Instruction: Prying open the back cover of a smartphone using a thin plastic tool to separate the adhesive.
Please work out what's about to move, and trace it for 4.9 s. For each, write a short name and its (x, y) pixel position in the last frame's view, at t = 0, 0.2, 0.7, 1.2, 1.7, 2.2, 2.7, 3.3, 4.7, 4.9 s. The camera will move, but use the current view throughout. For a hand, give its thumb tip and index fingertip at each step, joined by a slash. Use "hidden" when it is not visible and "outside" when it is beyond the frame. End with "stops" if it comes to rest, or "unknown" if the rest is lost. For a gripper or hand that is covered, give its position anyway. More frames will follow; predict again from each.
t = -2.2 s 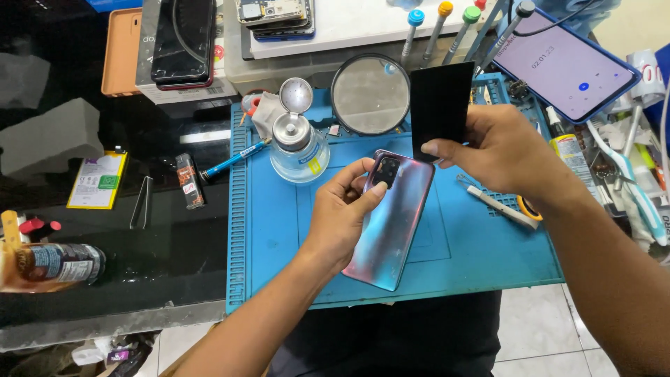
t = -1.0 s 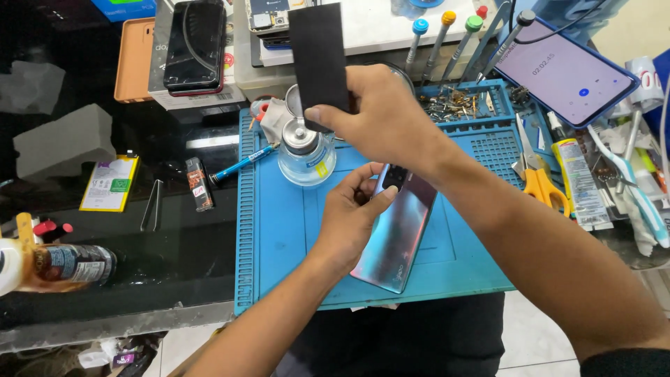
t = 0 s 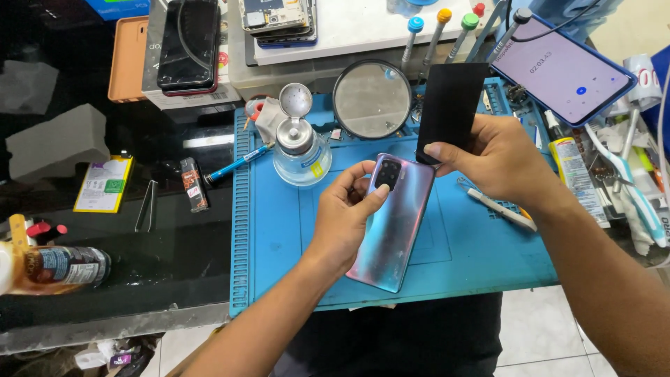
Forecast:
thin black plastic sheet: (450, 112) (438, 113) (429, 115) (443, 117) (460, 122) (481, 114) (506, 115) (493, 115) (418, 110) (418, 114)
left hand: (386, 188)/(381, 167) (386, 190)/(383, 168) (386, 189)/(384, 170) (386, 190)/(384, 171) (383, 188)/(381, 170) (384, 187)/(377, 167) (430, 195)/(407, 166) (419, 206)/(382, 155) (420, 198)/(382, 174) (415, 196)/(383, 178)
right hand: (429, 152)/(427, 140) (428, 155)/(427, 149) (431, 158)/(429, 158) (434, 162)/(429, 158) (435, 162)/(433, 155) (440, 153)/(440, 144) (443, 161)/(450, 158) (436, 158)/(441, 156) (417, 156)/(446, 157) (420, 159)/(434, 161)

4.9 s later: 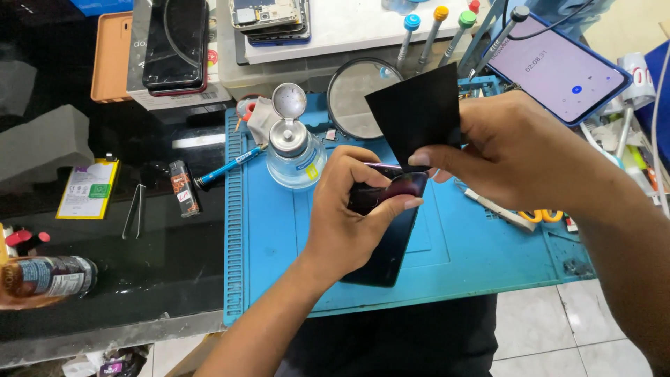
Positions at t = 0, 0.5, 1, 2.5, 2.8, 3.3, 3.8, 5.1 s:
thin black plastic sheet: (418, 116) (475, 115) (492, 128) (464, 128) (464, 129) (484, 127) (491, 134) (489, 119)
left hand: (415, 200)/(382, 182) (412, 197)/(380, 177) (412, 193)/(376, 172) (420, 209)/(402, 171) (418, 208)/(400, 167) (418, 202)/(401, 168) (406, 191)/(381, 161) (423, 189)/(383, 159)
right hand: (420, 162)/(434, 164) (437, 166)/(436, 164) (435, 167)/(437, 169) (425, 166)/(427, 163) (420, 162)/(422, 161) (430, 165)/(431, 164) (431, 162)/(431, 160) (422, 159)/(419, 168)

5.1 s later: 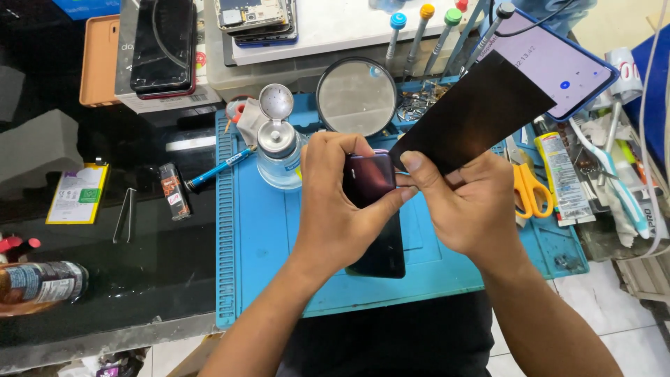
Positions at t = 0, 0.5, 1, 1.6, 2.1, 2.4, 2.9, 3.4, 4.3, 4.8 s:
purple-blue gradient smartphone: (375, 216) (368, 213) (360, 214) (378, 230) (378, 232) (378, 233) (381, 232) (380, 232) (383, 234) (386, 236)
thin black plastic sheet: (473, 116) (455, 130) (324, 52) (274, 69) (292, 62) (428, 76) (433, 103) (425, 112) (431, 118) (434, 118)
left hand: (410, 188)/(369, 158) (400, 184)/(356, 154) (387, 179)/(344, 154) (400, 187)/(375, 164) (396, 189)/(362, 172) (398, 196)/(360, 170) (399, 197)/(360, 169) (397, 195)/(360, 169) (400, 199)/(363, 172) (405, 204)/(367, 171)
right hand: (408, 157)/(405, 166) (397, 169)/(389, 187) (318, 96)/(357, 108) (293, 114)/(325, 105) (288, 110)/(327, 109) (387, 116)/(394, 116) (391, 148)/(397, 134) (391, 158)/(398, 158) (394, 163)/(406, 171) (394, 160)/(398, 159)

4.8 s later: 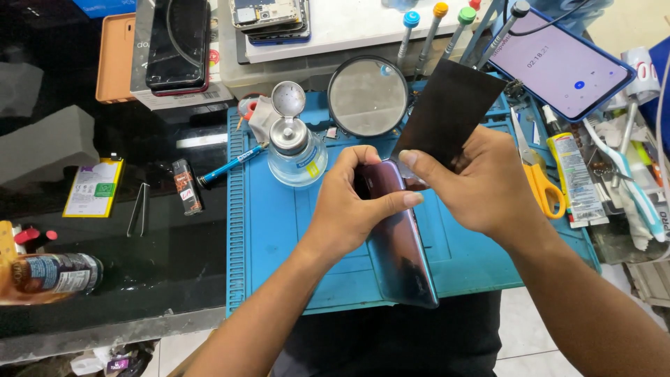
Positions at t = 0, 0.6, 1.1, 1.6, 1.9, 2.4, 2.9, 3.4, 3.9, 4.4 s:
thin black plastic sheet: (448, 116) (453, 125) (462, 136) (459, 123) (452, 122) (465, 136) (469, 141) (456, 130) (470, 140) (476, 152)
right hand: (407, 158)/(411, 157) (413, 167)/(420, 170) (419, 177)/(455, 197) (414, 164)/(417, 157) (411, 166)/(420, 167) (422, 174)/(451, 197) (424, 180)/(471, 205) (411, 166)/(430, 187) (420, 174)/(450, 207) (428, 186)/(429, 200)

